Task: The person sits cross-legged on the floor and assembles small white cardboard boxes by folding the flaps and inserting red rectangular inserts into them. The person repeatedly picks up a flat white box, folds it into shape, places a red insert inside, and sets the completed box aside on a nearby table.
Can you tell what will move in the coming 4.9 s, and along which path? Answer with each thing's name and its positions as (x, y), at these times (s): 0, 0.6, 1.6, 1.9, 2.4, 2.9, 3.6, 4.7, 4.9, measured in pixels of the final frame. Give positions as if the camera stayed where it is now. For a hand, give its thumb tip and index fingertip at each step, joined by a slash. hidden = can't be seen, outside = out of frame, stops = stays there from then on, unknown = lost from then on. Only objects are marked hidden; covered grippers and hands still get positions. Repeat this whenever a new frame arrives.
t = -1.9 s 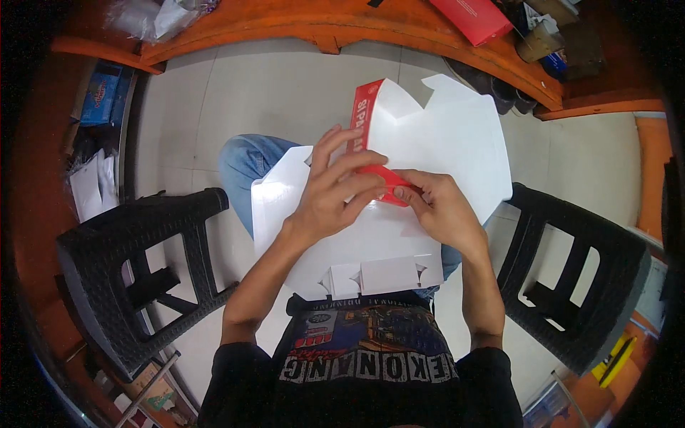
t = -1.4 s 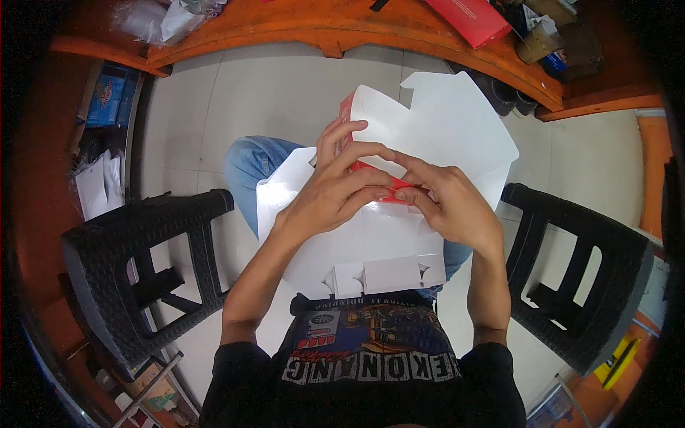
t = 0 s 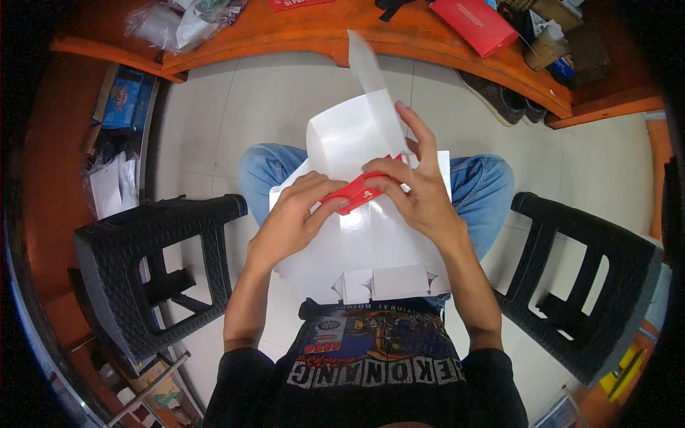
red and white cardboard box: (359, 150) (356, 157) outside outside outside hidden hidden hidden hidden
red and white cardboard box: (359, 246) (359, 246) (359, 221) (367, 222) (366, 221) (372, 218) (369, 221) (393, 169) (382, 162)
left hand: (344, 204)/(345, 193) (344, 200)/(345, 186) (395, 299)/(397, 265) (379, 299)/(384, 288) (386, 278)/(385, 274) (371, 239)/(372, 238) (395, 258)/(399, 250) (369, 196)/(372, 170) (361, 183)/(361, 160)
right hand: (376, 182)/(371, 166) (365, 200)/(357, 163) (408, 176)/(408, 138) (449, 209)/(466, 184) (452, 233)/(462, 205) (453, 262)/(456, 223) (416, 261)/(410, 244) (414, 200)/(411, 189) (406, 199)/(404, 186)

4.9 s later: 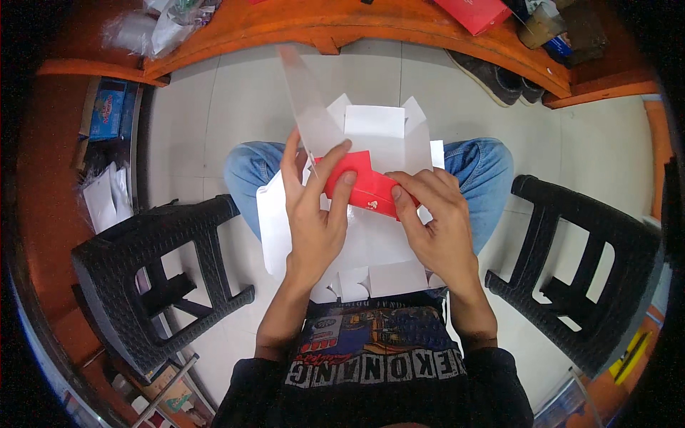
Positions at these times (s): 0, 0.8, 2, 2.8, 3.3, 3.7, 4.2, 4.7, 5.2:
red and white cardboard box: (369, 155) (384, 156) (399, 150) (406, 143) (377, 152) (359, 153) (448, 23) hidden hidden
red and white cardboard box: (366, 244) (366, 244) (366, 244) (366, 244) (366, 244) (366, 244) (366, 244) (357, 215) (357, 211)
left hand: (349, 178)/(348, 153) (369, 202)/(379, 182) (335, 233)/(356, 196) (361, 195)/(359, 181) (349, 194)/(347, 189) (361, 204)/(356, 195) (352, 222)/(309, 163) (391, 291)/(389, 277) (392, 267)/(387, 265)
right hand: (399, 193)/(395, 180) (398, 200)/(394, 181) (383, 203)/(376, 193) (391, 199)/(390, 154) (395, 194)/(396, 165) (373, 201)/(359, 176) (422, 111)/(481, 63) (384, 26)/outside (410, 280)/(402, 247)

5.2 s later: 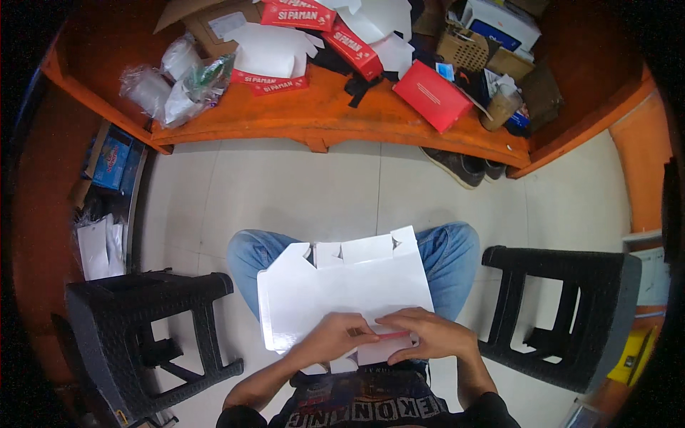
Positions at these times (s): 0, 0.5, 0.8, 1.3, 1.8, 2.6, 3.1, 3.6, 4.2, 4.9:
red and white cardboard box: (345, 294) (347, 288) (351, 283) (349, 243) (378, 248) (377, 245) (396, 248) (400, 250) (413, 227) (392, 248)
left hand: (376, 339)/(371, 338) (396, 382)/(402, 367) (365, 333)/(359, 316) (333, 300)/(312, 270) (361, 282)/(363, 270) (358, 277)/(354, 272) (381, 285)/(382, 279) (387, 281)/(391, 272) (380, 293)/(355, 259) (351, 302)/(367, 293)
right hand: (392, 348)/(383, 322) (425, 317)/(422, 309) (441, 299)/(437, 294) (389, 305)/(384, 296) (387, 290)/(386, 286) (413, 313)/(412, 281) (412, 285)/(414, 261) (400, 292)/(395, 263) (393, 296)/(398, 233) (381, 288)/(378, 283)

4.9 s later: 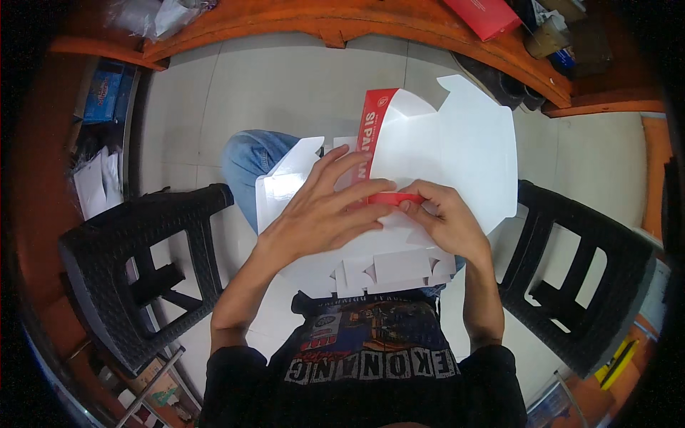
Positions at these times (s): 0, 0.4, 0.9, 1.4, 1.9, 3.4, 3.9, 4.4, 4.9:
red and white cardboard box: (423, 155) (428, 148) (403, 135) (391, 139) (416, 112) hidden hidden hidden hidden
red and white cardboard box: (359, 248) (359, 248) (359, 248) (359, 248) (359, 248) (370, 202) (366, 203) (368, 214) (371, 183)
left hand: (367, 217)/(387, 207) (389, 198)/(396, 188) (367, 172)/(362, 167) (380, 197)/(375, 184) (393, 196)/(372, 143) (379, 237)/(372, 231) (395, 238)/(387, 236) (365, 357)/(378, 344) (360, 246)/(294, 201)
right hand: (402, 203)/(399, 197) (407, 201)/(404, 195) (482, 251)/(497, 225) (403, 174)/(401, 148) (407, 184)/(423, 144) (484, 278)/(481, 233) (422, 236)/(430, 230) (428, 247)/(431, 237) (460, 222)/(462, 213)

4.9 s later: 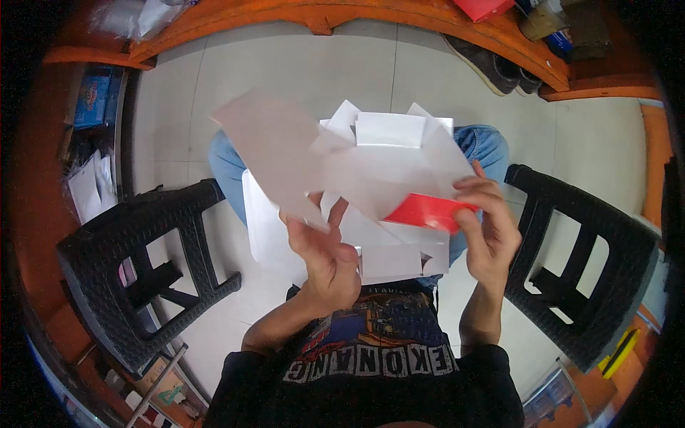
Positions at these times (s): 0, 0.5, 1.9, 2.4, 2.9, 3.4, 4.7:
red and white cardboard box: (359, 171) (341, 134) (394, 135) (401, 134) (481, 176) (414, 155) (452, 144)
left hand: (347, 238)/(277, 193) (382, 229)/(378, 202) (385, 174)/(385, 155) (396, 185)/(401, 160) (409, 234)/(359, 158) (350, 202)/(341, 151) (402, 187)/(400, 170)
right hand: (454, 211)/(456, 201) (490, 180)/(493, 167) (418, 193)/(417, 171) (420, 187)/(415, 170) (459, 254)/(478, 184) (390, 218)/(373, 192) (485, 197)/(488, 187)

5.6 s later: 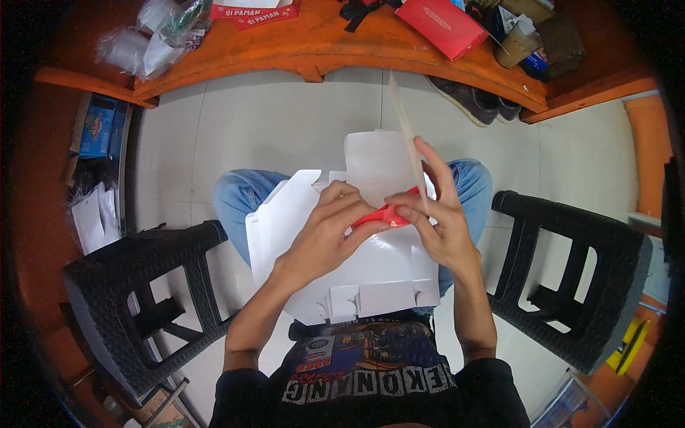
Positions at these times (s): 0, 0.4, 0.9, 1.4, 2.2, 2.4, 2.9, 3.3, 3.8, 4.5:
red and white cardboard box: (353, 267) (353, 267) (353, 267) (339, 240) (347, 241) (347, 244) (348, 244) (355, 236) (349, 217) (375, 205)
left hand: (383, 230)/(384, 213) (385, 221)/(382, 201) (386, 298)/(388, 257) (390, 304)/(392, 291) (379, 305)/(378, 294) (369, 315)/(373, 304) (376, 304)/(377, 296) (408, 362)/(425, 337) (388, 292)/(383, 264) (372, 244)/(375, 229)
right hand: (400, 214)/(391, 200) (382, 231)/(388, 185) outside (414, 203)/(430, 159) (411, 310)/(406, 263) (392, 315)/(385, 288) (399, 300)/(392, 294) (415, 293)/(407, 287) (446, 261)/(440, 257) (401, 253)/(400, 247)

